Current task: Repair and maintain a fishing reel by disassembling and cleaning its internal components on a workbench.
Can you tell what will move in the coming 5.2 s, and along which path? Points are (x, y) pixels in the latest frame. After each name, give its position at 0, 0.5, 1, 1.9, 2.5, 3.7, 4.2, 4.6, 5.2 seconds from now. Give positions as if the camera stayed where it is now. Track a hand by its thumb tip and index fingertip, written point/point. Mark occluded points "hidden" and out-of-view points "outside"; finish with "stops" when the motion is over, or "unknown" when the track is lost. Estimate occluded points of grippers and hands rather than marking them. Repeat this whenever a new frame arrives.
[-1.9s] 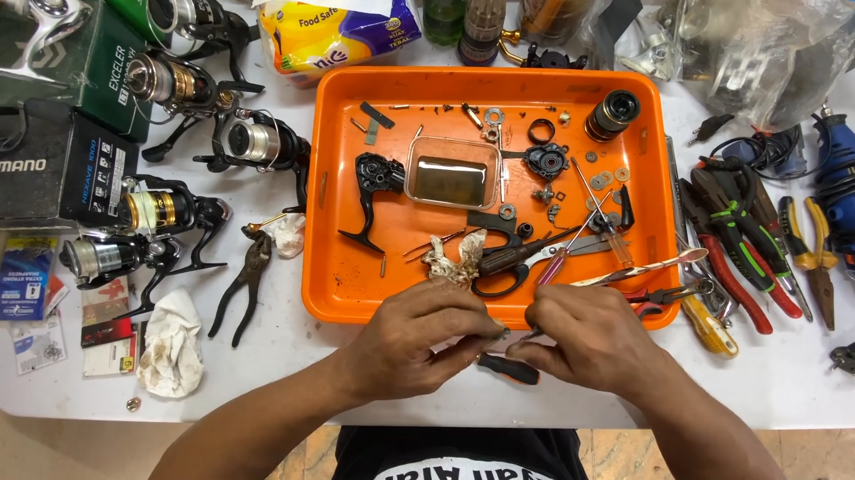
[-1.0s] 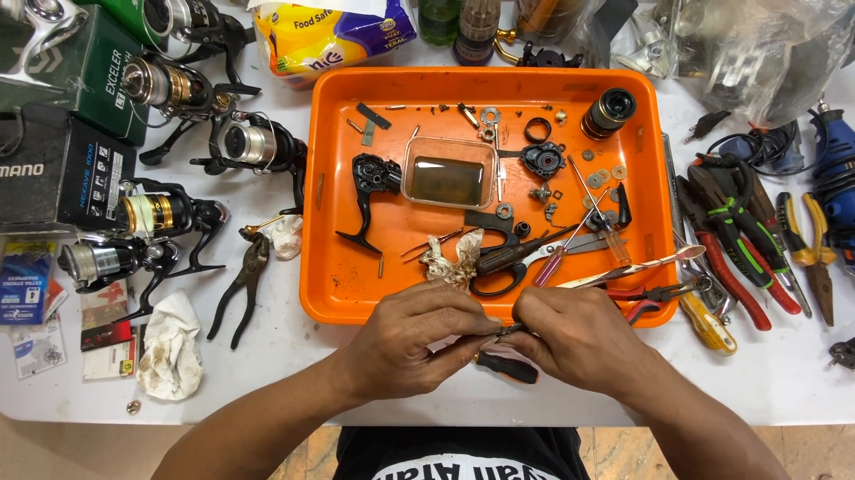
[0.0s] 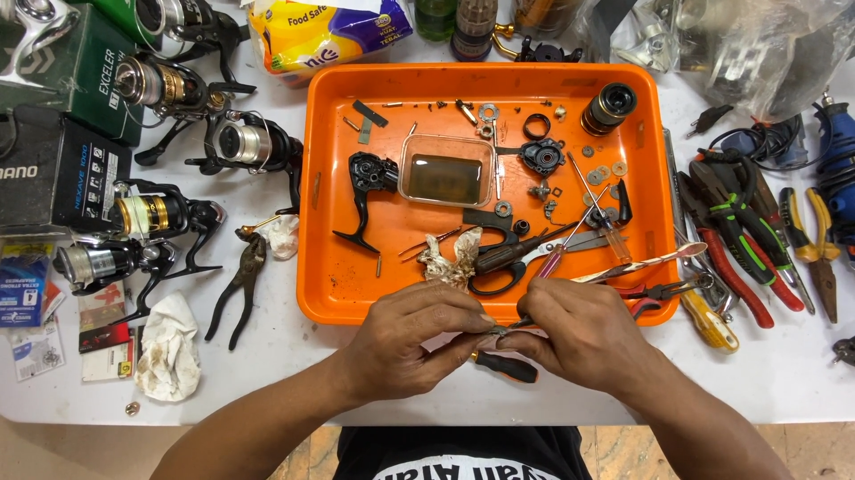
yellow and black utility knife: (525, 324) (522, 332) (525, 329) (523, 322) (520, 324) (520, 323) (546, 343) (554, 341) (524, 339)
left hand: (491, 341)/(488, 326) (492, 343)/(491, 331) (490, 342)/(489, 331) (484, 342)/(486, 336) (486, 346)/(482, 342) (495, 348)/(462, 373) (492, 360)/(473, 373) (496, 362)/(491, 354) (478, 338)/(476, 348)
right hand: (497, 345)/(541, 325) (504, 346)/(539, 332) (503, 348)/(543, 330) (502, 343)/(534, 325) (508, 338)/(535, 325) (514, 331)/(536, 333) (509, 360)/(501, 328) (519, 349)/(519, 347) (525, 362)/(500, 292)

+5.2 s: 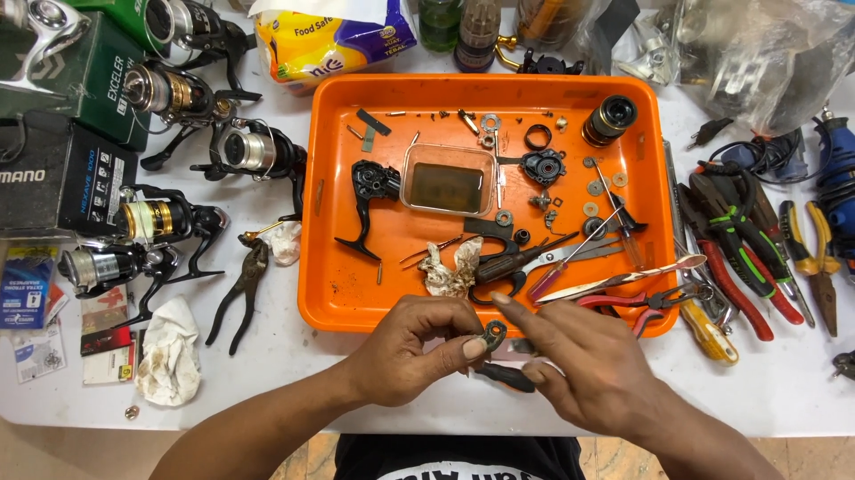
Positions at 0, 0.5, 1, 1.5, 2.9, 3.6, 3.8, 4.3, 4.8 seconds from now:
small grey metal reel part: (493, 335) (495, 339) (494, 342) (495, 337) (495, 349) (485, 347) stops
yellow and black utility knife: (526, 347) (519, 347) (514, 351) (514, 347) (514, 350) (505, 351) (502, 352) (496, 353) (495, 354)
left hand: (481, 345)/(479, 355) (487, 354)/(480, 356) (489, 355)/(481, 357) (487, 349)/(477, 356) (483, 351)/(486, 364) (486, 357)/(466, 356) (490, 353)/(465, 359) (477, 358)/(453, 355) (471, 361)/(450, 358)
right hand: (527, 369)/(503, 299) (509, 353)/(493, 301) (508, 358)/(492, 305) (511, 356)/(493, 298) (516, 361)/(485, 312) (501, 366)/(483, 308) (503, 362)/(482, 307) (502, 351)/(476, 309) (502, 362)/(477, 318)

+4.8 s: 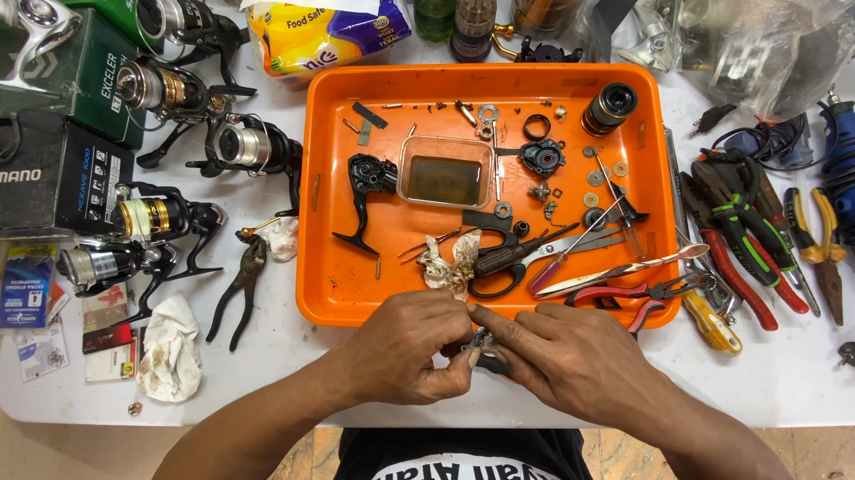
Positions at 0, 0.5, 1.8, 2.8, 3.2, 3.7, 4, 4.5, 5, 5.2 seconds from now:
small grey metal reel part: (478, 341) (476, 348) hidden (500, 345) (500, 353) (490, 335) (492, 334) (484, 338) stops
yellow and black utility knife: (494, 347) hidden (507, 349) (546, 349) (548, 350) (521, 330) (514, 331) (519, 352) (504, 352) (500, 353)
left hand: (470, 354)/(448, 352) (463, 361)/(441, 357) (479, 337)/(443, 349) (492, 364)/(502, 363) (494, 362)/(511, 350) (486, 347)/(497, 337) (489, 350)/(492, 331) (480, 341)/(488, 332) (480, 350)/(480, 340) (481, 346)/(481, 337)
right hand: (501, 355)/(476, 311) (494, 362)/(477, 323) (496, 354)/(483, 337) (511, 353)/(511, 336) (513, 353)/(501, 341) (525, 337)/(515, 328) (514, 340)/(514, 327) (507, 360)/(500, 306) (499, 360)/(484, 304) (502, 361)/(485, 300)

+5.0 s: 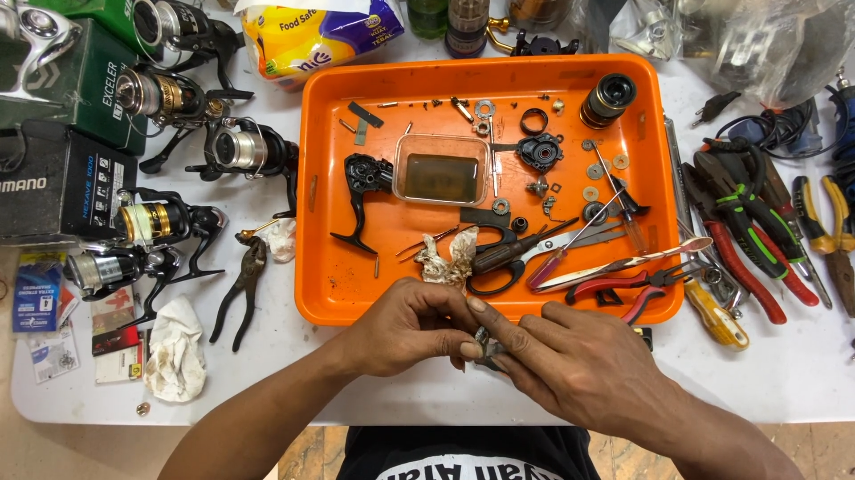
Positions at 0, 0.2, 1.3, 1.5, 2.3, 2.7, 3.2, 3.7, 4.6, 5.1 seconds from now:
yellow and black utility knife: (500, 351) (496, 351) (497, 349) (498, 348) (497, 343) (495, 346) (493, 348) (494, 347) (534, 347) (539, 354)
left hand: (475, 348)/(476, 339) (477, 345)/(477, 335) (477, 342)/(475, 335) (476, 341)/(477, 336) (479, 341)/(478, 340) (480, 341)/(487, 339) (477, 344)/(487, 341) (478, 343)/(490, 340) (480, 358)/(494, 333) (480, 349)/(490, 326)
right hand: (495, 359)/(478, 302) (499, 360)/(480, 299) (498, 360)/(475, 301) (496, 360)/(478, 300) (490, 344)/(478, 297) (495, 346)/(472, 302) (495, 355)/(473, 304) (496, 353)/(472, 304) (499, 348)/(520, 334) (491, 354)/(513, 329)

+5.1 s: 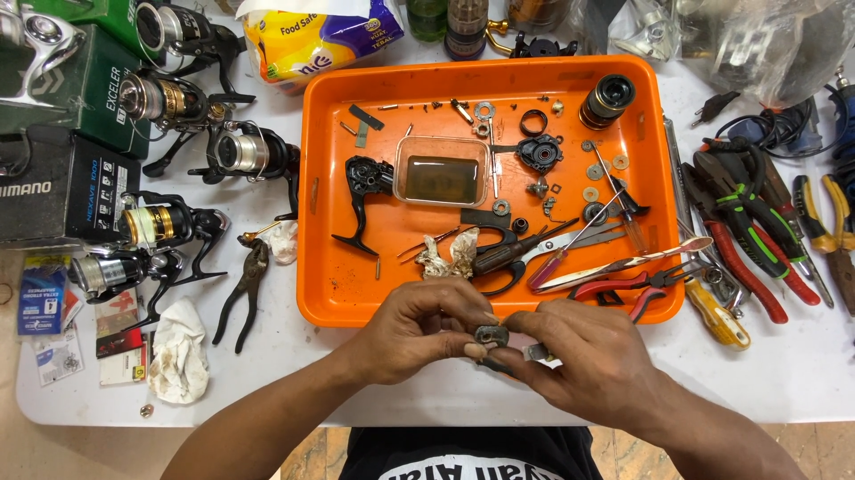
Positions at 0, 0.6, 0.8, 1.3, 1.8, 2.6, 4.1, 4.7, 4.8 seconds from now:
yellow and black utility knife: (538, 352) (540, 342) (525, 326) (519, 334) (512, 324) (510, 319) hidden hidden hidden
left hand: (480, 348)/(489, 325) (474, 338)/(505, 295) (474, 339)/(498, 311) (484, 350)/(491, 318) (485, 344)/(493, 316) (484, 344)/(494, 312) stops
right hand: (490, 353)/(513, 327) (526, 351)/(526, 316) (530, 328)/(521, 312) (512, 345)/(520, 330) (508, 338)/(525, 335) (512, 337)/(518, 326) (509, 335)/(515, 326) (506, 334)/(515, 337) (505, 336)/(513, 332)

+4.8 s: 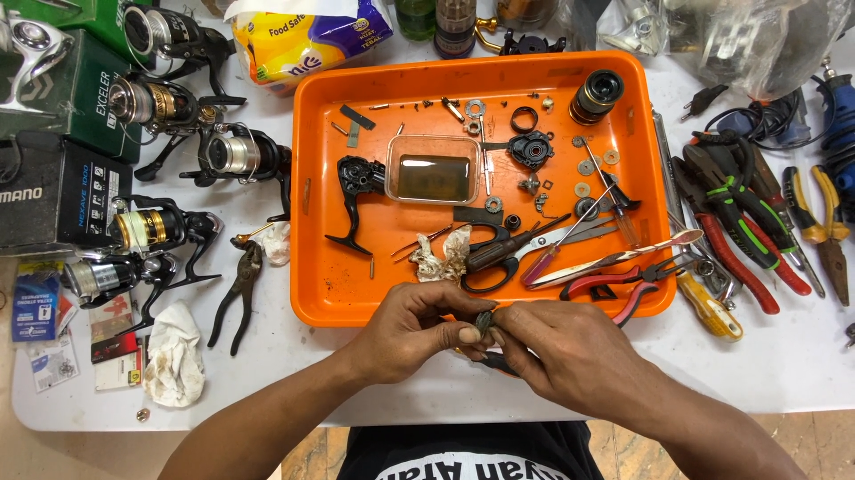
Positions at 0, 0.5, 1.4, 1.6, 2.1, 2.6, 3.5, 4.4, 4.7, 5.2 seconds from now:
left hand: (477, 335)/(493, 310) (476, 333)/(487, 309) (478, 333)/(488, 309) (477, 331)/(485, 312) (476, 331)/(485, 306) (475, 329)/(483, 312) (467, 317)/(480, 295) (476, 332)/(471, 309) (475, 334)/(471, 312) (480, 341)/(475, 316)
right hand: (498, 334)/(506, 331) (504, 327)/(501, 317) (501, 325)/(496, 314) (498, 333)/(503, 327) (497, 329)/(497, 318) (500, 339)/(507, 338) (504, 323)/(501, 307) (505, 326)/(505, 320) (503, 328)/(508, 326) (505, 334)/(517, 339)

